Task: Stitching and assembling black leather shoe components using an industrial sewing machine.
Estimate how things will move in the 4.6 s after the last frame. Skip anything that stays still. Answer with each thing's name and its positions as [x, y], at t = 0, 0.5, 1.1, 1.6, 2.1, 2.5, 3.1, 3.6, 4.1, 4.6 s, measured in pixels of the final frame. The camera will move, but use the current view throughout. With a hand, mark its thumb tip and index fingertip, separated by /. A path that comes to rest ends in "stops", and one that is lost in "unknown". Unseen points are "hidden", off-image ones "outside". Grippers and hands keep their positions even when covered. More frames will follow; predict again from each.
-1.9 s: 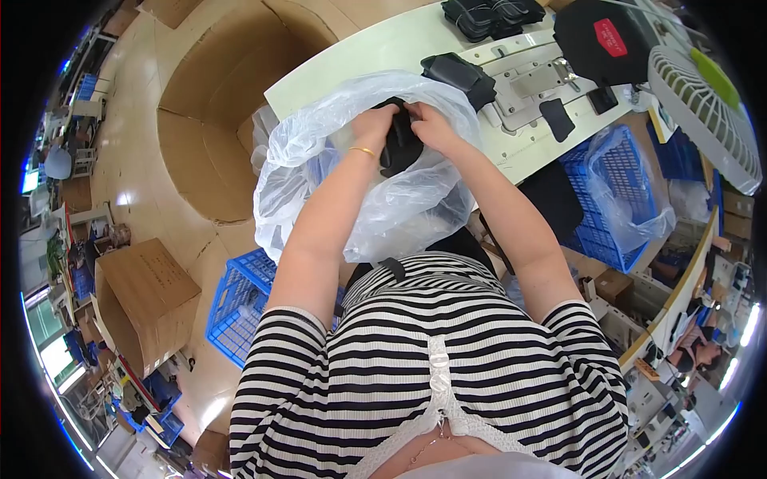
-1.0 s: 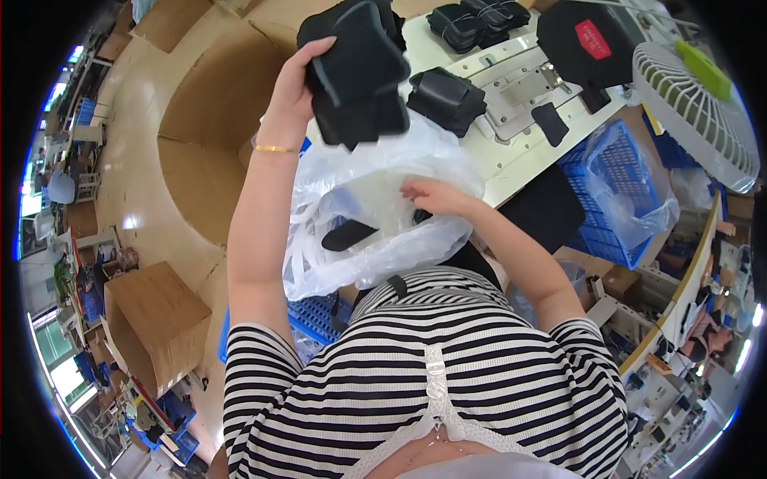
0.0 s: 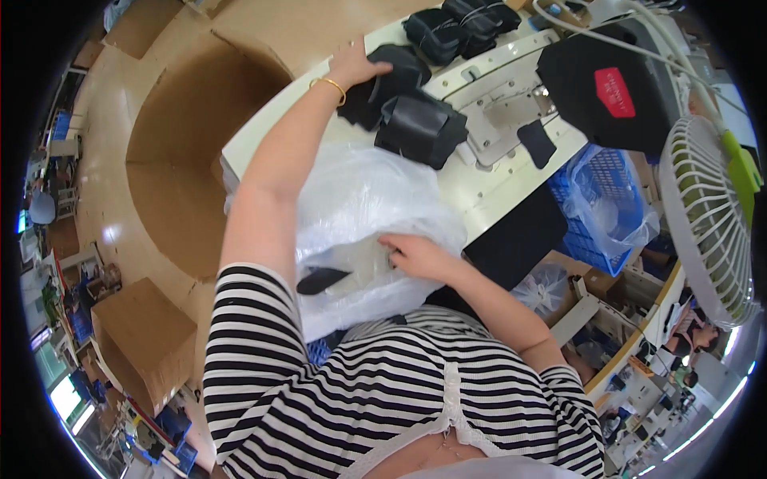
white plastic bag: [372, 228] [357, 228] [353, 238] [363, 242] [324, 250] [355, 240] [195, 207] [252, 201] stops
blue plastic crate: [320, 350] [320, 350] [320, 350] [320, 350] [320, 350] [320, 350] [320, 350] [320, 350] [282, 368] [313, 366]
small stack of black leather pieces: hidden [406, 249] [419, 264] [428, 252] [379, 265] [439, 278] [460, 241] [427, 231] [414, 220] [439, 235]
left hand: [387, 66]/[359, 32] [345, 276]/[344, 260] [333, 276]/[336, 256] [320, 265]/[322, 248] [366, 263]/[372, 246] [344, 307]/[296, 261] [150, 213]/[141, 203] [193, 288]/[174, 301] [323, 351]/[321, 351] [364, 346]/[359, 344]
right hand: [394, 257]/[382, 238] [435, 252]/[421, 228] [427, 251]/[408, 235] [450, 250]/[442, 226] [390, 254]/[384, 235] [455, 263]/[435, 239] [482, 225]/[463, 203] [444, 217]/[434, 206] [423, 201]/[416, 197] [449, 221]/[441, 213]

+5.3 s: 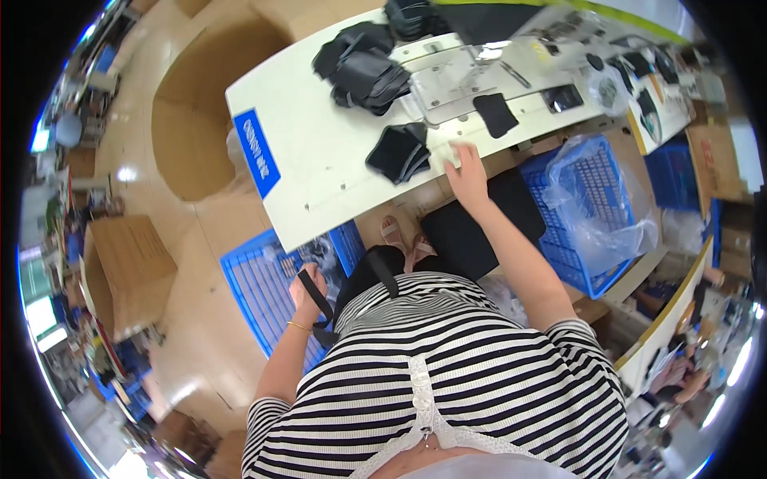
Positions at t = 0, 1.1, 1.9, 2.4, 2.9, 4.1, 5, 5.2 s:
blue plastic crate: [285, 287] [351, 277] stops
small stack of black leather pieces: [399, 152] [399, 152] [399, 152] [399, 152] [399, 152] [378, 158] [422, 142] [440, 144]
single black leather piece: [495, 115] [495, 115] [495, 115] [495, 115] [495, 115] [487, 112] [651, 106] hidden
black padded stool: [479, 228] [479, 232] [494, 253] [483, 236] hidden hidden hidden hidden
left hand: [318, 272]/[316, 267] [360, 221]/[375, 216] [374, 213]/[382, 205] [396, 174]/[399, 168] [349, 248]/[356, 235] [383, 157]/[361, 145] [427, 134]/[419, 127] [442, 136]/[432, 128]
right hand: [444, 163]/[452, 143] [460, 264]/[475, 269] [507, 235]/[512, 245] [475, 215]/[475, 220] [493, 179]/[492, 181] [494, 121]/[503, 113] [662, 104]/[667, 109] [605, 89]/[609, 83]

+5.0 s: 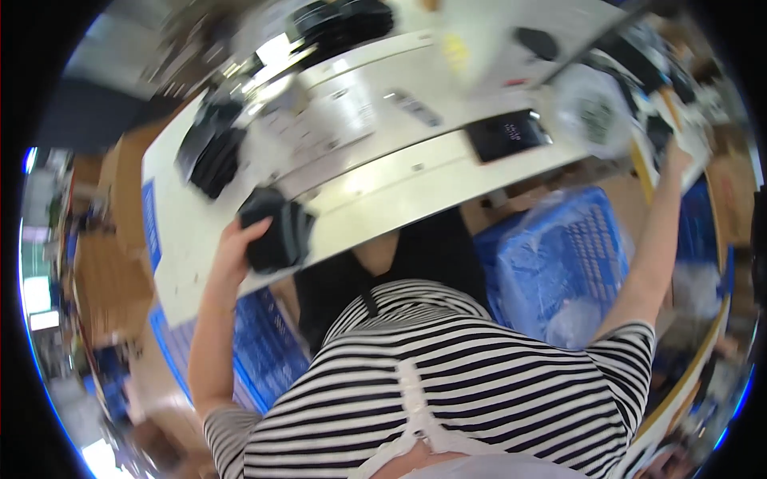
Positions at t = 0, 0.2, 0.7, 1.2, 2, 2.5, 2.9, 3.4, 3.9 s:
small stack of black leather pieces: [276, 230] [294, 233] [290, 233] [285, 206] [326, 198] [341, 161] [303, 220] [313, 206] [307, 206]
left hand: [266, 223]/[269, 211] [280, 226]/[279, 213] [284, 234]/[281, 218] [279, 217]/[280, 198] [286, 213]/[296, 207] [276, 214]/[287, 208] [292, 220]/[303, 205] [326, 222]/[317, 194] [308, 202]/[303, 185]
right hand: [673, 130]/[680, 137] [578, 109]/[586, 99] [314, 248]/[317, 226] [303, 219]/[305, 174] [346, 173]/[339, 162] [362, 152]/[360, 136] [351, 235]/[322, 221] [337, 213]/[327, 163] [326, 193]/[330, 157]

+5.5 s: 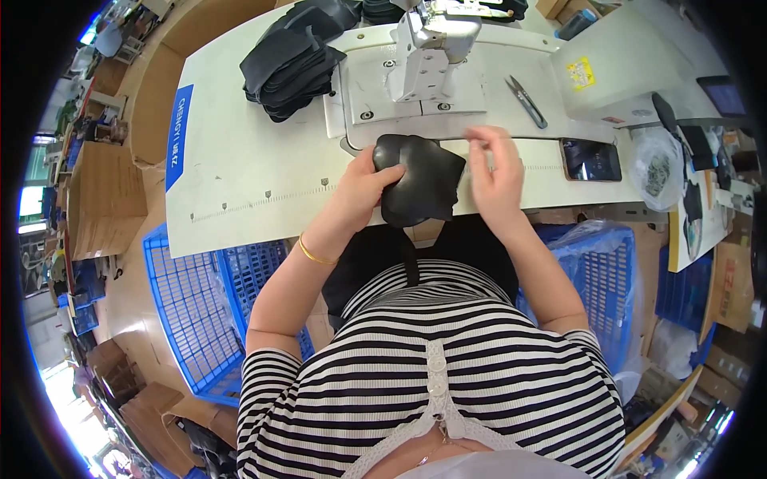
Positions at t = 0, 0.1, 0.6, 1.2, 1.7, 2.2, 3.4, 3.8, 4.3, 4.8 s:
small stack of black leather pieces: [418, 180] [418, 165] [426, 160] [455, 184] stops
left hand: [398, 153]/[407, 154] [404, 162]/[405, 144] [425, 164]/[403, 129] [280, 58]/[261, 55] [273, 72]/[262, 61] [222, 227]/[193, 228] [292, 322]/[293, 334] [265, 27]/[250, 39] [286, 56]/[254, 80] [286, 55]/[286, 67]
right hand: [466, 153]/[460, 144] [486, 158]/[488, 152] [442, 168]/[444, 144] [315, 55]/[326, 28] [300, 56]/[316, 24] [444, 102]/[436, 91] [299, 78]/[299, 63] [310, 96]/[302, 82] [482, 131]/[470, 126] [334, 102]/[342, 70]

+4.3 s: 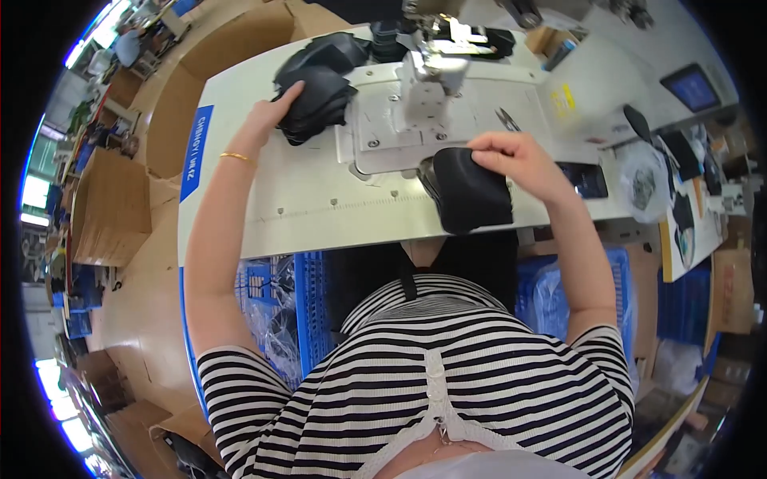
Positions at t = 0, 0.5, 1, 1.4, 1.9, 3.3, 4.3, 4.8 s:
thick bundle of black leather pieces: [315, 105] [315, 104] [295, 148] [293, 163] [270, 147] [270, 148] [277, 153] [273, 148]
thin rubber band: hidden hidden [258, 137] [272, 144] [254, 130] [240, 131] [257, 124] [263, 121]
left hand: [304, 88]/[271, 109] [304, 87]/[302, 99] [294, 142]/[242, 142] [253, 155]/[252, 144] [267, 138]/[257, 129] [355, 178]/[340, 156] [235, 133]/[226, 164] [266, 125]/[244, 137]
right hand: [476, 158]/[465, 154] [348, 132]/[355, 104] [298, 149]/[310, 132] [313, 179]/[314, 144] [329, 168]/[333, 140] [370, 186]/[374, 146] [373, 179]/[376, 146] [299, 155]/[305, 142]

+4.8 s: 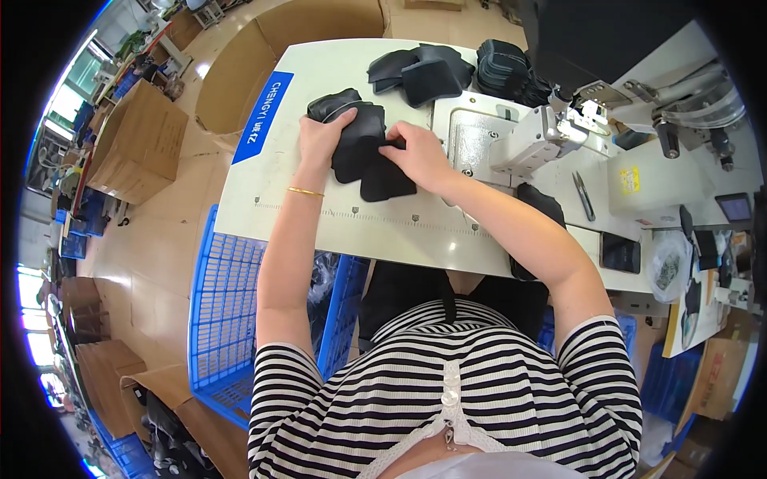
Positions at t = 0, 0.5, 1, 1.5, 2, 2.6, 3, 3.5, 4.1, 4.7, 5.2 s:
thick bundle of black leather pieces: [354, 138] [363, 142] [385, 157] [382, 154] [444, 202] [465, 238] [523, 239] [535, 229] [531, 238] stops
thin rubber band: [348, 107] [355, 116] [362, 126] [368, 134] [444, 172] [498, 219] [609, 193] [598, 169] [598, 169] hidden hidden
left hand: [354, 112]/[320, 116] [330, 118]/[345, 117] [349, 125]/[360, 122] [353, 134]/[367, 132] [429, 169]/[444, 171] [480, 210]/[478, 194] [553, 209]/[540, 202] [538, 207]/[521, 166] [375, 66]/[351, 70] [407, 65]/[394, 56] [403, 62]/[372, 63]
right hand: [384, 155]/[394, 144] [365, 132]/[386, 114] [396, 149]/[414, 132] [511, 151]/[504, 149] [554, 203]/[569, 189] [533, 235]/[532, 228] [614, 189]/[614, 191] [584, 220]/[569, 206] [503, 219]/[510, 196] [431, 64]/[446, 58] [446, 57]/[474, 61]

